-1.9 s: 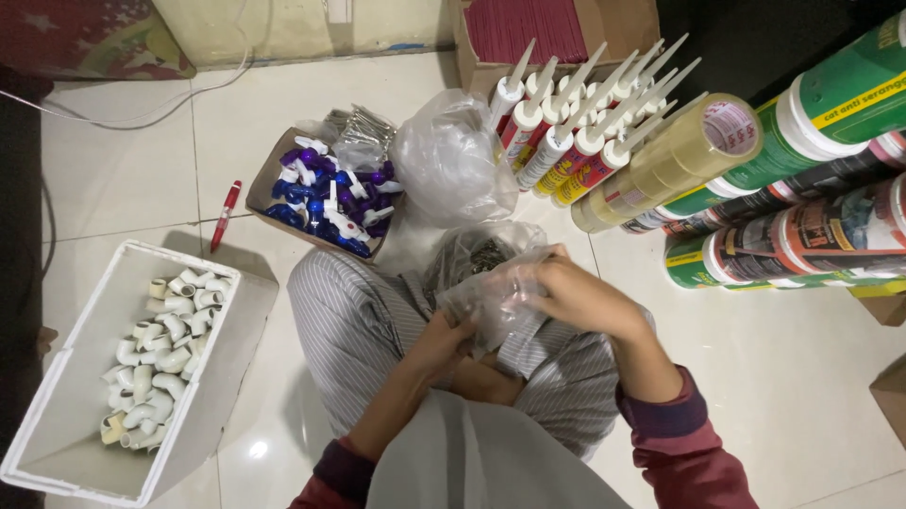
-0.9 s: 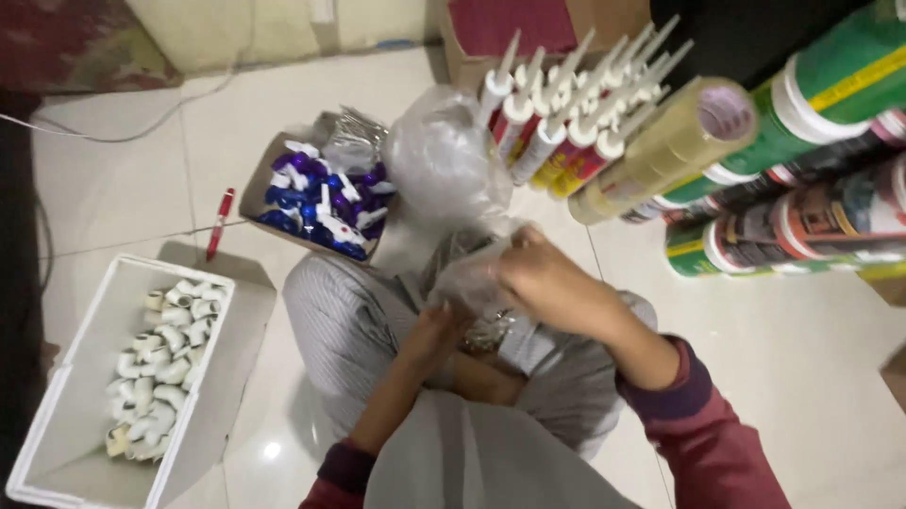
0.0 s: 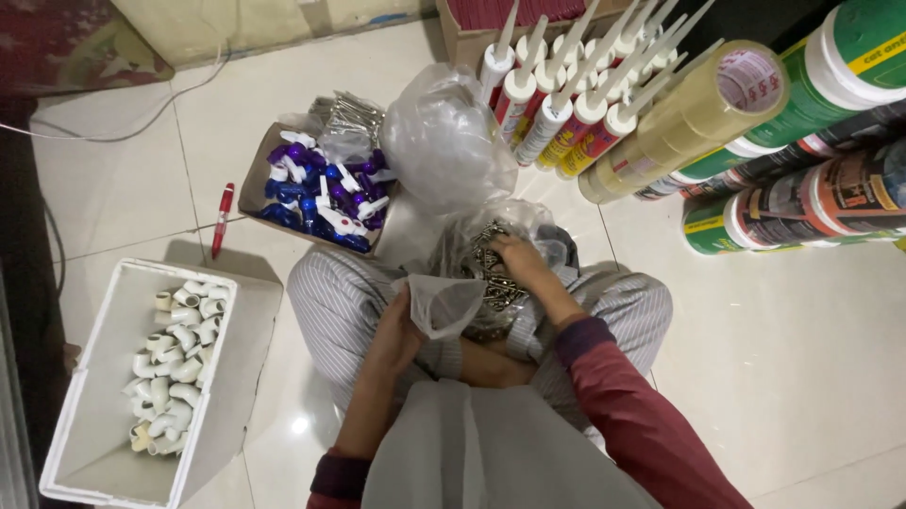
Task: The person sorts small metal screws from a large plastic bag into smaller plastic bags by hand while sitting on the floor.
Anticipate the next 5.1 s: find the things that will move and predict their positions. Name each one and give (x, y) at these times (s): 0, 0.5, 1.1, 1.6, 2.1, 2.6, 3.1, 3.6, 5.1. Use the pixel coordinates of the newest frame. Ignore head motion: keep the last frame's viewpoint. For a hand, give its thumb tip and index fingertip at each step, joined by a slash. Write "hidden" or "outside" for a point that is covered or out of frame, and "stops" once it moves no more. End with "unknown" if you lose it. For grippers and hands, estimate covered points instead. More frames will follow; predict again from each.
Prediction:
small clear plastic bag: (443, 304) (438, 297) (440, 301) (450, 299) (447, 302) (449, 302) (450, 302) (448, 303) (474, 296)
left hand: (407, 284)/(426, 277) (400, 281)/(423, 273) (399, 285)/(422, 277) (408, 287)/(432, 279) (406, 286)/(426, 279) (406, 286)/(426, 278) (409, 290)/(431, 282) (407, 287)/(427, 280) (436, 293)/(441, 275)
right hand: (491, 273)/(483, 248) (496, 278)/(499, 269) (504, 275)/(510, 267) (520, 248)/(510, 252) (523, 248)/(510, 254) (520, 256)/(507, 254) (505, 259)/(507, 265) (505, 275)/(503, 269) (494, 290)/(487, 271)

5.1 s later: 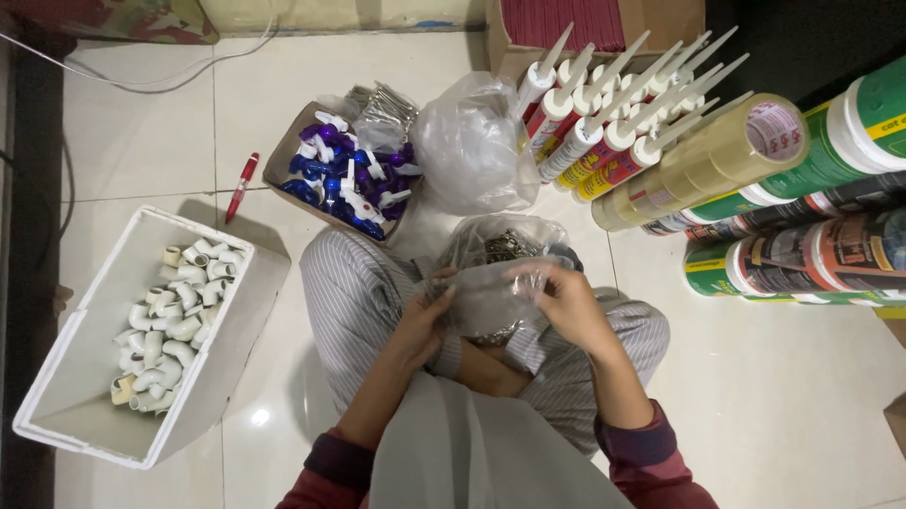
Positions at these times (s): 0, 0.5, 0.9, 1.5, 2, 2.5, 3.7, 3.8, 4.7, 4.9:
small clear plastic bag: (490, 294) (484, 296) (474, 296) (469, 289) (447, 302) (455, 305) stops
left hand: (451, 287)/(457, 271) (460, 287)/(461, 268) (456, 282)/(450, 264) (453, 283)/(470, 284) (428, 314)/(433, 280) (434, 313)/(441, 288) (426, 311)/(429, 286) (425, 314)/(430, 289) (431, 309)/(444, 292) (428, 310)/(435, 287)
right hand: (514, 289)/(509, 270) (492, 294)/(488, 277) (505, 318)/(497, 316) (491, 291)/(488, 297) (520, 306)/(502, 294) (505, 304)/(497, 286) (508, 292)/(524, 266) (499, 305)/(508, 286) (493, 301)/(493, 306) (499, 282)/(505, 282)

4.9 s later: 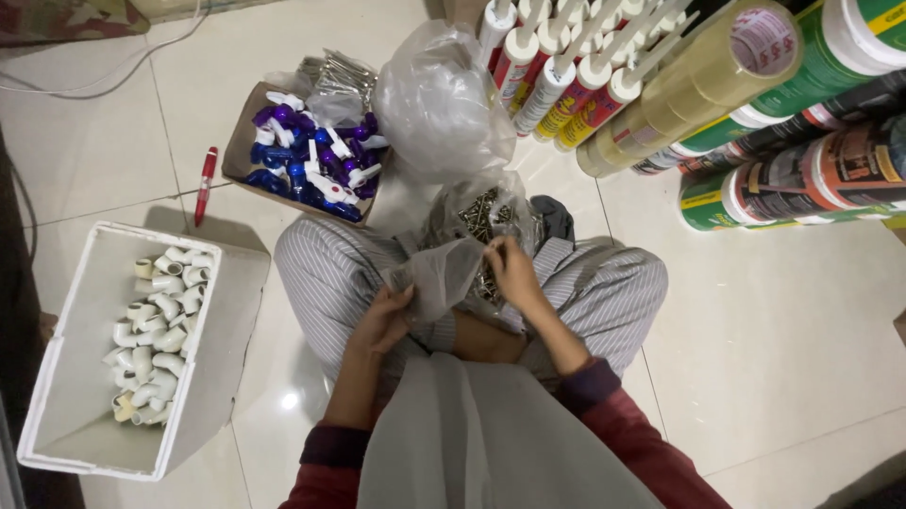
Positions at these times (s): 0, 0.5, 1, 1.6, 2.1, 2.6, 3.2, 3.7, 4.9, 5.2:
small clear plastic bag: (440, 274) (435, 278) (421, 271) (434, 267) (431, 272) (431, 271) (418, 269) (432, 267) (447, 274) (449, 277)
pinch of metal screws: hidden hidden hidden (516, 215) (512, 220) (498, 205) (498, 210) (507, 222) (498, 252) (478, 269)
left hand: (413, 290)/(419, 264) (406, 291)/(412, 266) (396, 290)/(407, 279) (406, 284)/(412, 258) (404, 289)/(410, 263) (405, 287)/(411, 261) (391, 290)/(405, 274) (405, 288)/(410, 270) (419, 281)/(414, 294) (407, 268)/(419, 243)
right hand: (482, 251)/(488, 249) (517, 225)/(517, 221) (489, 217)/(505, 200) (506, 226)/(500, 207) (506, 222)/(503, 209) (486, 212)/(498, 214) (492, 214)/(497, 211) (497, 230)/(497, 209) (501, 261)/(486, 248) (493, 270)/(481, 249)

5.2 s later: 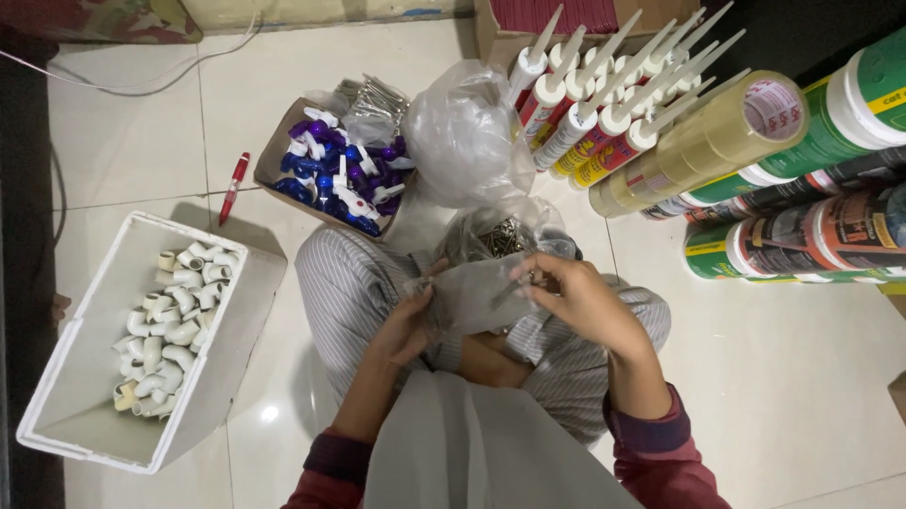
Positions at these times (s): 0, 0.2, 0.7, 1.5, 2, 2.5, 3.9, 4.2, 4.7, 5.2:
small clear plastic bag: (474, 296) (476, 296) (477, 305) (476, 307) (474, 307) (479, 299) (430, 284) (426, 282) (414, 281) (429, 283)
large plastic bag of screws: (503, 245) (503, 245) (503, 245) (503, 245) (503, 245) (503, 245) (500, 264) (500, 262) (497, 264) (509, 259)
left hand: (432, 283)/(444, 260) (432, 276)/(450, 261) (449, 285)/(455, 283) (458, 285)/(455, 294) (464, 291)/(465, 290) (458, 287)/(473, 286) (416, 285)/(430, 290) (410, 293)/(428, 285) (401, 295)/(420, 287) (414, 292)/(432, 288)
right hand: (521, 292)/(511, 271) (514, 293)/(506, 281) (504, 314)/(491, 295) (487, 321)/(480, 314) (491, 306)/(469, 283) (512, 302)/(518, 304) (518, 310)/(510, 269) (517, 308)/(503, 279) (527, 270)/(527, 253) (469, 291)/(456, 266)

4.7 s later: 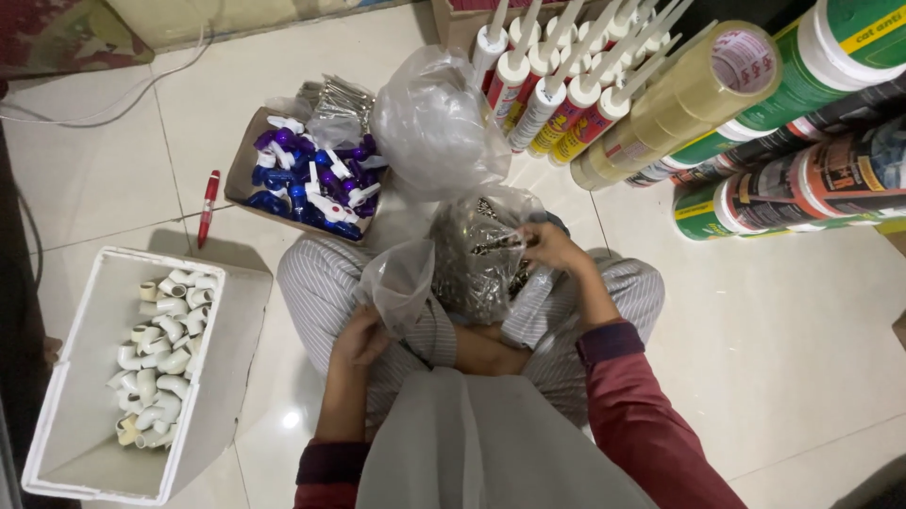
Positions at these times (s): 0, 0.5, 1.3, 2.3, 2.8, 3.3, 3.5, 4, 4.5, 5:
small clear plastic bag: (398, 283) (411, 284) (407, 283) (408, 286) (408, 287) (405, 284) (402, 290) (408, 289) (421, 285) (468, 283)
pinch of metal screws: hidden hidden hidden hidden hidden hidden hidden (499, 236) (519, 234) (525, 255)
left hand: (386, 299)/(404, 288) (397, 295)/(415, 289) (398, 295)/(414, 295) (387, 302)/(406, 285) (394, 304)/(407, 277) (389, 307)/(402, 282) (394, 301)/(413, 290) (399, 298)/(398, 311) (394, 301)/(392, 320) (436, 292)/(456, 284)
right hand: (514, 256)/(513, 239) (455, 285)/(440, 262) (505, 242)/(493, 232) (492, 251)/(471, 247) (488, 250)/(479, 252) (487, 253)/(479, 253) (484, 250)/(482, 241) (491, 234)/(489, 221) (521, 245)/(512, 232) (523, 264)/(510, 254)

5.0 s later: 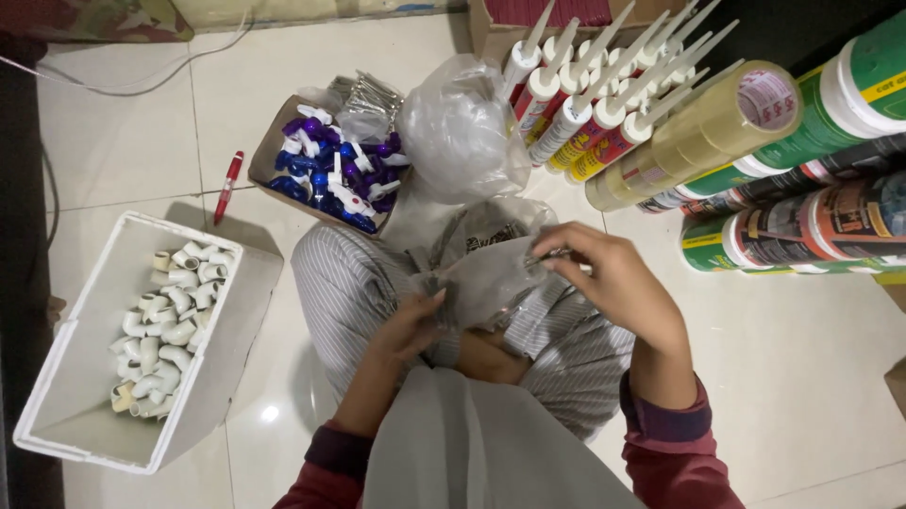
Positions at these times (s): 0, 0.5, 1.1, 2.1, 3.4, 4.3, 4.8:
small clear plastic bag: (481, 283) (482, 287) (475, 280) (458, 277) (442, 280) (437, 280) (444, 281)
left hand: (449, 288)/(469, 283) (454, 286)/(464, 274) (446, 266)/(451, 251) (440, 258)/(446, 256) (406, 279)/(415, 274) (402, 280)/(416, 273) (408, 280)/(422, 273)
right hand: (543, 265)/(532, 253) (507, 286)/(495, 280) (495, 281)/(491, 263) (497, 287)/(497, 291) (484, 286)/(482, 261) (506, 258)/(500, 245) (510, 267)/(506, 250)

